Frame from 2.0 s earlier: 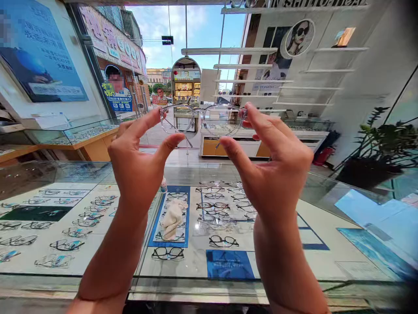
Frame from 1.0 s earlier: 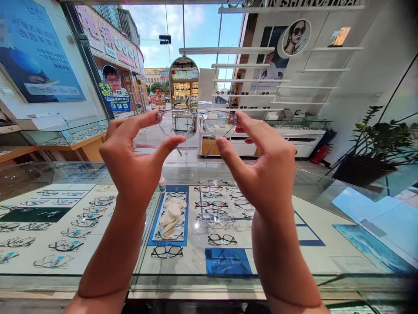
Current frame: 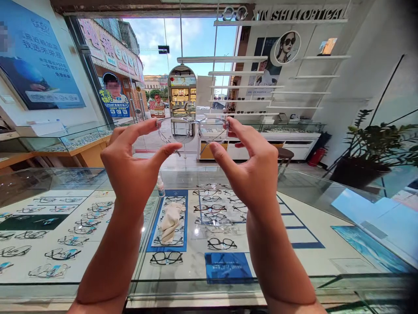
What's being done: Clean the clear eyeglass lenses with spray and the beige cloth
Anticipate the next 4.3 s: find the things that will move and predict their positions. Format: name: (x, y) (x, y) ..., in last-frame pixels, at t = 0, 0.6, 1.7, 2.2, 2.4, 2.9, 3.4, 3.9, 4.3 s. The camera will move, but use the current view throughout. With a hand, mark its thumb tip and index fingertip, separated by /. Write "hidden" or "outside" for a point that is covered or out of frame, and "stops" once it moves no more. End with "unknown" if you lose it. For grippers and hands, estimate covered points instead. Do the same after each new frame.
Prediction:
left hand: (179, 141)/(161, 123) (180, 142)/(160, 122) (183, 144)/(164, 128) (178, 145)/(163, 129) (182, 149)/(163, 129) (184, 151)/(160, 128) (185, 147)/(159, 123) (185, 143)/(156, 114) (185, 144)/(149, 117)
right hand: (212, 146)/(217, 115) (213, 144)/(217, 110) (216, 143)/(219, 111) (215, 146)/(218, 116) (214, 145)/(218, 117) (210, 143)/(213, 117) (209, 140)/(214, 114) (199, 143)/(219, 107) (212, 137)/(221, 104)

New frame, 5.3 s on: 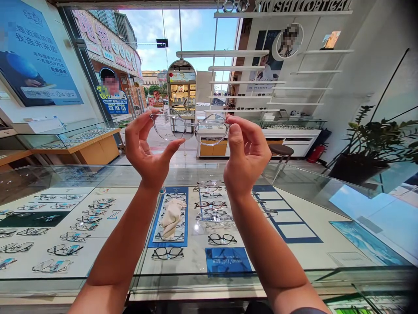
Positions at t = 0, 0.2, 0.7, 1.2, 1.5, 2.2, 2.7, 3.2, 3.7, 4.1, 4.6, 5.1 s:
clear-framed eyeglasses: (191, 126) (192, 127) (195, 129) (195, 131) (196, 130) (194, 130) (192, 129) (194, 132) (188, 160) (187, 164) (190, 169) (201, 191)
left hand: (189, 137)/(151, 107) (188, 138)/(151, 109) (191, 142)/(158, 112) (192, 143)/(159, 115) (190, 145)/(158, 115) (180, 136)/(160, 115) (189, 141)/(156, 112) (177, 137)/(165, 111) (187, 148)/(195, 139) (189, 154)/(196, 147) (193, 154)/(190, 164) (187, 183)/(177, 190)
right hand: (224, 130)/(220, 107) (220, 131)/(216, 111) (233, 125)/(224, 114) (232, 123)/(230, 121) (232, 123)/(227, 121) (226, 124)/(221, 125) (221, 126)/(219, 129) (225, 124)/(218, 131) (197, 161)/(190, 161) (192, 167)/(189, 169) (202, 167)/(198, 169) (214, 191)/(211, 192)

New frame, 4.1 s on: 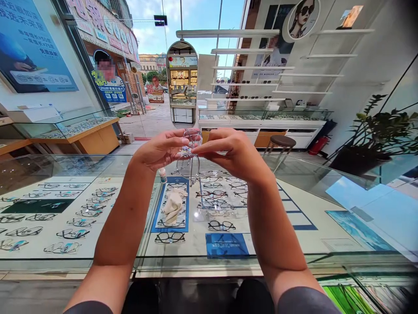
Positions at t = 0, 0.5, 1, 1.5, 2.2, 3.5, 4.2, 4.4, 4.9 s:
clear-framed eyeglasses: (189, 153) (192, 158) (202, 181) hidden hidden hidden hidden hidden hidden
dark thin-framed eyeglasses: hidden hidden hidden (206, 173) (200, 175) (188, 170) (197, 173) (203, 172) (208, 169)
left hand: (192, 142)/(199, 135) (196, 142)/(191, 153) (189, 173)/(178, 180) (191, 176)/(185, 181) (196, 172)/(188, 178) (195, 173)/(190, 179) (195, 173)/(190, 179) (184, 167)/(184, 171) (185, 167)/(186, 164)
right hand: (195, 156)/(191, 158) (205, 156)/(201, 158) (216, 180)/(212, 182) (213, 183)/(211, 184) (210, 177)/(208, 180) (200, 174)/(195, 172) (199, 173)/(201, 175) (205, 174)/(207, 177) (211, 167)/(211, 171)

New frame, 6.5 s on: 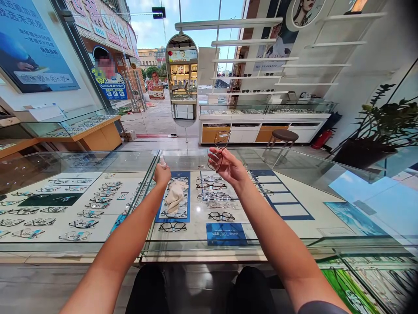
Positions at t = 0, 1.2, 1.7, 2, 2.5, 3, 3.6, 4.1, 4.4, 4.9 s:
dark thin-framed eyeglasses: (218, 151) (195, 170) (200, 165) (200, 164) (201, 163) (202, 163) stops
small white spray bottle: (162, 162) (182, 166) (189, 172) (189, 172) (183, 166) (163, 161) stops
beige cleaning cloth: (175, 197) (175, 197) (175, 197) (175, 197) (175, 197) (175, 197) (175, 197) (175, 200) (175, 195) (185, 183)
left hand: (170, 166)/(166, 163) (187, 158)/(184, 171) (198, 171)/(188, 178) (197, 170)/(188, 177) (183, 157)/(183, 169) (169, 164)/(167, 161) (169, 163)/(158, 157) (184, 192)/(175, 187) (183, 176)/(178, 177) (187, 161)/(184, 165)
right hand: (221, 151)/(220, 153) (191, 173)/(195, 175) (198, 164)/(199, 167) (199, 164)/(201, 167) (200, 163)/(203, 165) (201, 162)/(204, 164) stops

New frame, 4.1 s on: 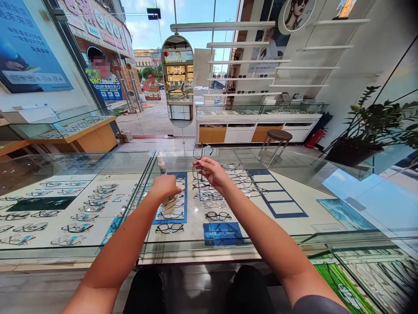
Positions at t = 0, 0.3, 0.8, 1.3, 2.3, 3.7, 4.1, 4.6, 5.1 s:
dark thin-framed eyeglasses: (199, 161) (198, 162) (199, 161) (198, 162) (190, 170) (191, 171) (192, 175) (192, 171) (191, 171)
beige cleaning cloth: (170, 201) (170, 196) (178, 182) (186, 181) (182, 173) (198, 164) (192, 167) stops
left hand: (180, 192)/(172, 188) (179, 177)/(174, 178) (182, 161)/(180, 165) (186, 163)/(184, 164) (182, 158)/(177, 163) (191, 164)/(189, 163) (192, 162)/(187, 163) (193, 170)/(188, 160) (184, 156)/(184, 163)
right hand: (198, 161)/(201, 164) (197, 161)/(201, 164) (198, 161)/(202, 163) (197, 161)/(200, 163) (189, 172)/(191, 176) (191, 171)/(190, 176) (189, 175)/(186, 176) (193, 169)/(191, 174) (193, 169)/(192, 175)

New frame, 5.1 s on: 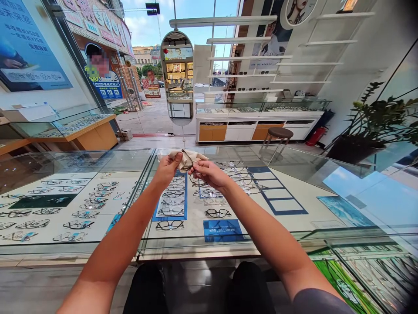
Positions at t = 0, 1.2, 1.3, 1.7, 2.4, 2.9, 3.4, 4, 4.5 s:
dark thin-framed eyeglasses: (190, 167) (200, 155) (200, 155) (199, 155) (199, 154) (198, 155) (206, 149) (204, 151) (200, 154)
beige cleaning cloth: (187, 160) (198, 170) (199, 170) (197, 171) (196, 168) (185, 164) (175, 165) hidden hidden
left hand: (183, 153)/(183, 160) (200, 169)/(204, 163) (198, 166)/(204, 163) (202, 168)/(202, 165) (200, 168)/(201, 159) (191, 159)/(194, 163) (178, 158)/(177, 160) (187, 168)/(179, 165) (187, 163)/(183, 163)
right hand: (192, 166)/(192, 172) (202, 154)/(200, 157) (202, 153)/(200, 157) (201, 154)/(200, 158) (201, 155)/(201, 159) (198, 158)/(199, 160) (208, 148)/(209, 152) (206, 149)/(208, 154) (203, 153)/(204, 158)

